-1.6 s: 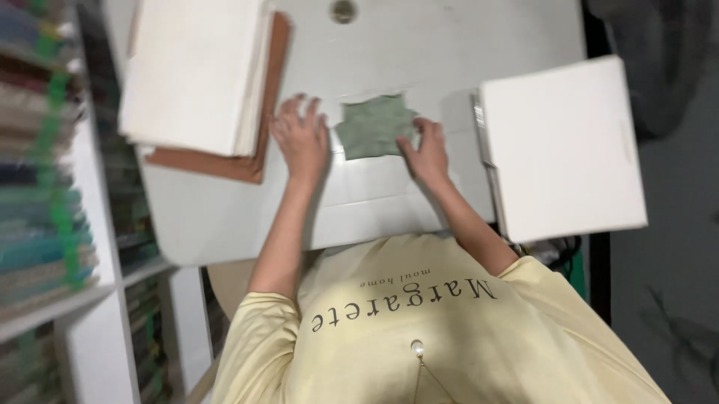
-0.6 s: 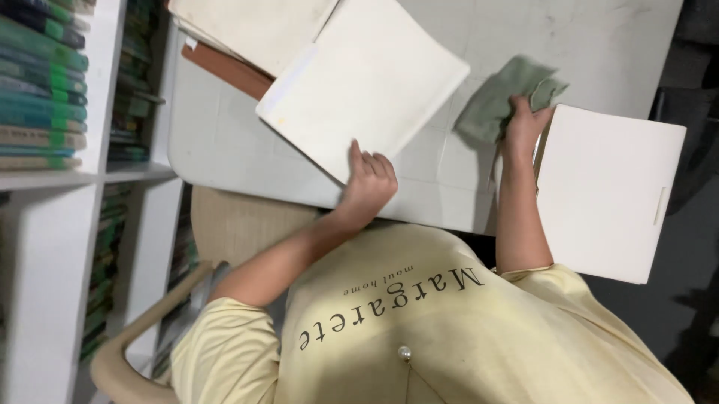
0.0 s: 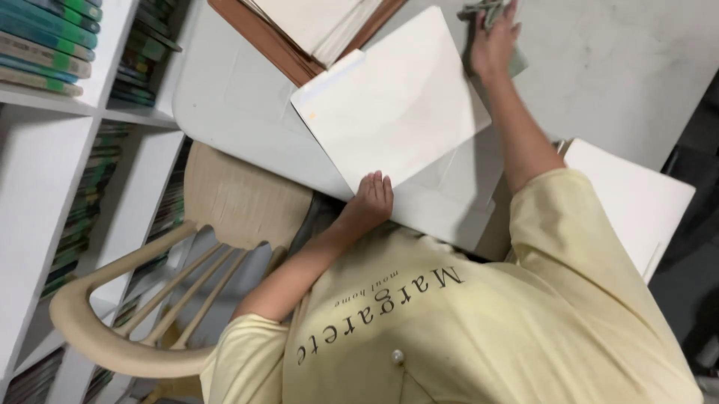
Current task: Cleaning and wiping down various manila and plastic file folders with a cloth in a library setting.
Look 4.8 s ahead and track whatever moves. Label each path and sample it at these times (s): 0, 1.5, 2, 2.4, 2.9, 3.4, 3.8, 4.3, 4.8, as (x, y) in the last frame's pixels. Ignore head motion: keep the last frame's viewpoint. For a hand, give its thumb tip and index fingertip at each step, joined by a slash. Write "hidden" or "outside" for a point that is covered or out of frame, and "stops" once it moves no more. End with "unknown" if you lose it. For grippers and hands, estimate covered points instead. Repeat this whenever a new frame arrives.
green cleaning cloth: (492, 25) (532, 93) (476, 126) (458, 89) (440, 49) (490, 102) (511, 103) (484, 56) (437, 45)
cream manila folder: (391, 103) (388, 122) (408, 96) (380, 97) (355, 140) (358, 118) (387, 124) (371, 137) (368, 147)
left hand: (377, 188)/(385, 176) (371, 193)/(375, 190) (415, 147)/(419, 104) (321, 91)/(319, 69) (315, 169)/(308, 165) (320, 150)/(318, 146) (345, 170)/(353, 163) (322, 192)/(330, 180) (325, 198)/(332, 187)
right hand: (461, 32)/(476, 4) (530, 115)/(543, 79) (451, 131)/(460, 121) (432, 28)/(445, 25) (423, 50)/(423, 8) (485, 92)/(498, 70) (484, 110)/(498, 98) (447, 68)/(475, 45) (418, 61)/(433, 38)

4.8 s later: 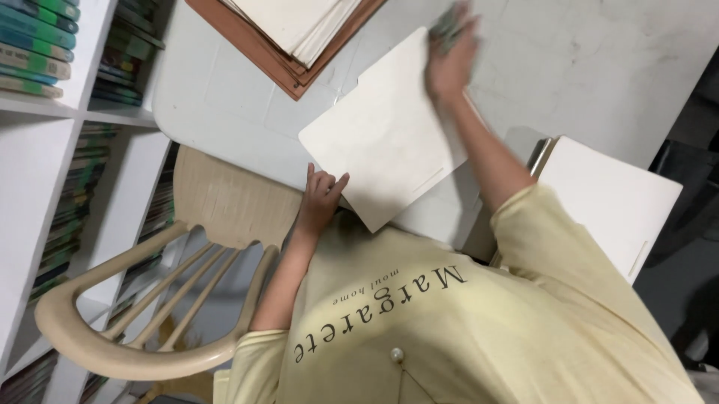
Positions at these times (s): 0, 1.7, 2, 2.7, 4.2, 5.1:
green cleaning cloth: (449, 28) hidden (475, 15) (484, 25) (407, 71) (455, 55)
cream manila folder: (388, 130) (434, 84) (222, 69) (180, 124) (331, 103) (313, 117)
left hand: (338, 188)/(346, 175) (401, 84)/outside (212, 129)/(215, 144) (177, 229)/(155, 217) (300, 148)/(275, 134) (222, 130)/(199, 89)

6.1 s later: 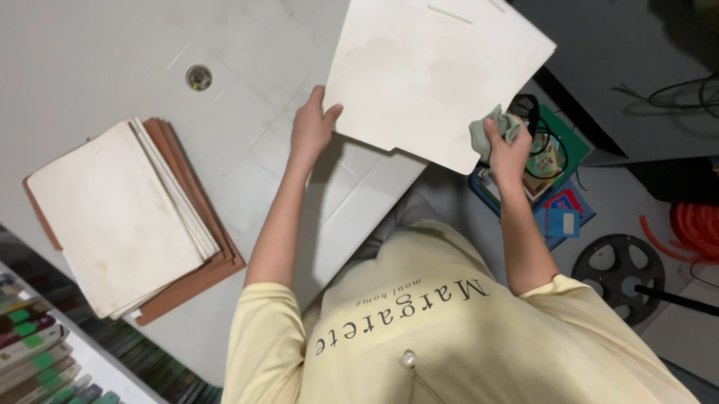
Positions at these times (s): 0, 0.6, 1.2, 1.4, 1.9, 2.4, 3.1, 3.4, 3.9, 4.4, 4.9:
green cleaning cloth: (492, 132) (514, 113) (545, 105) (431, 134) (233, 219) (204, 231) (230, 218) (327, 192) (270, 196) (240, 213) (231, 206)
cream manila folder: (436, 70) (451, 54) (459, 57) (434, 45) stops
stained manila folder: (110, 215) (110, 215) (110, 215) (110, 215) (151, 218) (146, 231) (180, 199) (263, 181) (273, 191) (278, 196) (280, 194)
left hand: (342, 109)/(325, 92) (387, 44)/(376, 27) (388, 60)/(373, 40) (344, 112)/(343, 102) (152, 291)/(111, 307) (153, 300)/(130, 305) (164, 311)/(157, 320) (278, 259)/(289, 265) (291, 265)/(302, 268) (295, 270)/(304, 271) (296, 269)/(306, 269)
right hand: (489, 117)/(496, 120) (512, 102)/(518, 114) (533, 90)/(551, 112) (421, 106)/(432, 131) (210, 220)/(215, 203) (185, 233)/(200, 219) (208, 210)/(216, 196) (309, 183)/(323, 180) (274, 197)/(246, 190) (238, 227)/(221, 229) (225, 218)/(213, 215)

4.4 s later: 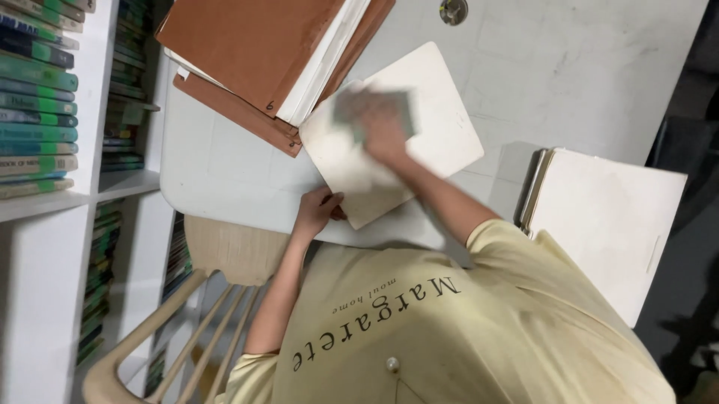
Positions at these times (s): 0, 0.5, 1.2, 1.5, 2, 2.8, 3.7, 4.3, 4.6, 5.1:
green cleaning cloth: (371, 113) (380, 105) (517, 86) (487, 199) (535, 166) (461, 73) (511, 119) (553, 67) (360, 175) (636, 71)
stained manila folder: (391, 135) (393, 137) (410, 109) (444, 114) (434, 116) (406, 127) (419, 135) (299, 24) (265, 27) (432, 98)
left hand: (340, 195)/(342, 203) (343, 197)/(346, 206) (400, 150)/(394, 146) (492, 79)/(526, 49) (450, 43)/(457, 30) (344, 137)/(346, 124) (363, 167)/(356, 159) (241, 102)/(216, 107) (216, 109)/(201, 129) (361, 162)/(364, 158)
right hand: (357, 118)/(346, 101) (367, 105)/(361, 88) (527, 97)/(519, 85) (515, 211)/(501, 196) (545, 172)/(543, 171) (462, 99)/(466, 94) (491, 131)/(516, 99) (531, 72)/(554, 41) (362, 197)/(337, 173) (654, 66)/(649, 48)

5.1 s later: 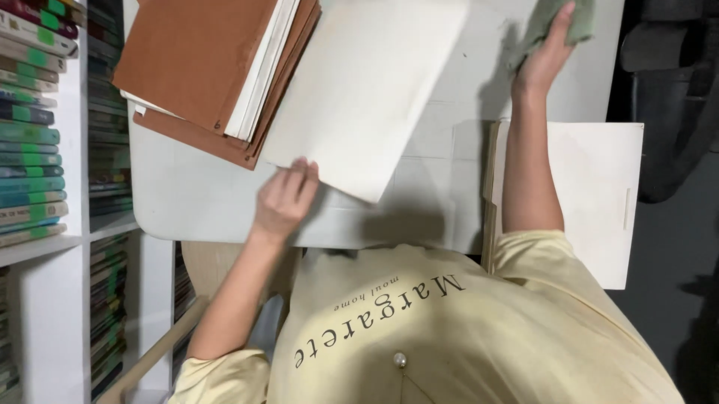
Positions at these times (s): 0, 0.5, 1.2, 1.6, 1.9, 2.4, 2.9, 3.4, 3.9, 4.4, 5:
green cleaning cloth: (556, 22) (383, 75) (339, 24) (436, 33) (384, 129) (455, 96) (406, 30) (332, 87) (389, 123) (432, 164) (432, 164)
cream manila folder: (573, 202) (573, 202) (573, 202) (573, 202) (573, 202) (573, 202) (573, 202) (573, 202) (573, 202) (557, 212) (541, 221)
stained manila folder: (365, 90) (334, 139) (325, 148) (339, 140) (343, 131) (370, 122) (370, 111) (339, 155) (284, 126) (323, 55) (451, 89)
stack of cream manila folders: (567, 204) (567, 204) (567, 204) (567, 204) (567, 204) (567, 204) (567, 204) (567, 204) (567, 204) (567, 204) (548, 225)
left hand: (311, 165)/(313, 161) (309, 207)/(312, 208) (308, 218)/(310, 213) (308, 220)/(315, 211) (312, 208)/(320, 200) (343, 198)/(366, 196) (302, 116)/(299, 131) (289, 187)/(287, 198) (230, 173)/(239, 171) (232, 113)/(230, 94) (368, 122)/(364, 99)
right hand: (569, 15)/outside (380, 86)/(362, 60) (330, 39)/(327, 10) (424, 58)/(427, 20) (379, 149)/(375, 119) (427, 111)/(439, 108) (412, 30)/(413, 23) (339, 95)/(340, 65) (378, 141)/(381, 103) (532, 202)/(564, 185) (587, 175)/(609, 183)

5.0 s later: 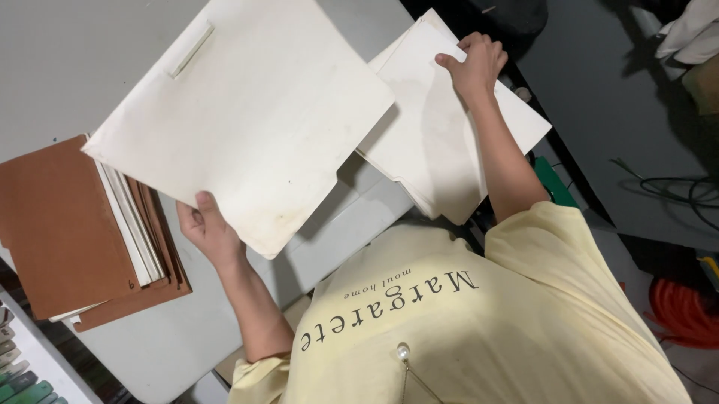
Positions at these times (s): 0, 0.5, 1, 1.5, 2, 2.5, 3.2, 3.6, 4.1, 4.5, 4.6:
cream manila folder: (455, 118) (448, 112) (429, 122) (425, 108) (429, 105) (426, 110) (417, 115) (420, 113) (424, 105) (416, 106) (417, 104)
stained manila folder: (242, 112) (231, 123) (218, 138) (213, 144) (229, 135) (156, 156) (186, 153) (206, 146) (198, 154) (205, 148) (211, 146)
stack of cream manila folders: (455, 118) (452, 115) (433, 119) (431, 112) (435, 111) (430, 116) (422, 119) (424, 117) (426, 111) stops
left hand: (198, 191)/(192, 175) (193, 199)/(178, 183) (183, 214)/(174, 200) (180, 223)/(167, 211) (186, 204)/(181, 191) (131, 247)/(123, 236) (153, 233)/(147, 220) (169, 224)/(161, 209) (162, 229)/(159, 214) (167, 226)/(160, 213) (171, 223)/(165, 208)
right hand: (439, 58)/(461, 47) (451, 59)/(464, 31) (450, 62)/(469, 59) (464, 39)/(480, 35) (473, 31)/(471, 27) (465, 31)/(467, 33) (441, 47)/(459, 39) (438, 54)/(456, 39) (456, 38)/(469, 26) (444, 40)/(460, 28) (443, 43)/(457, 29)

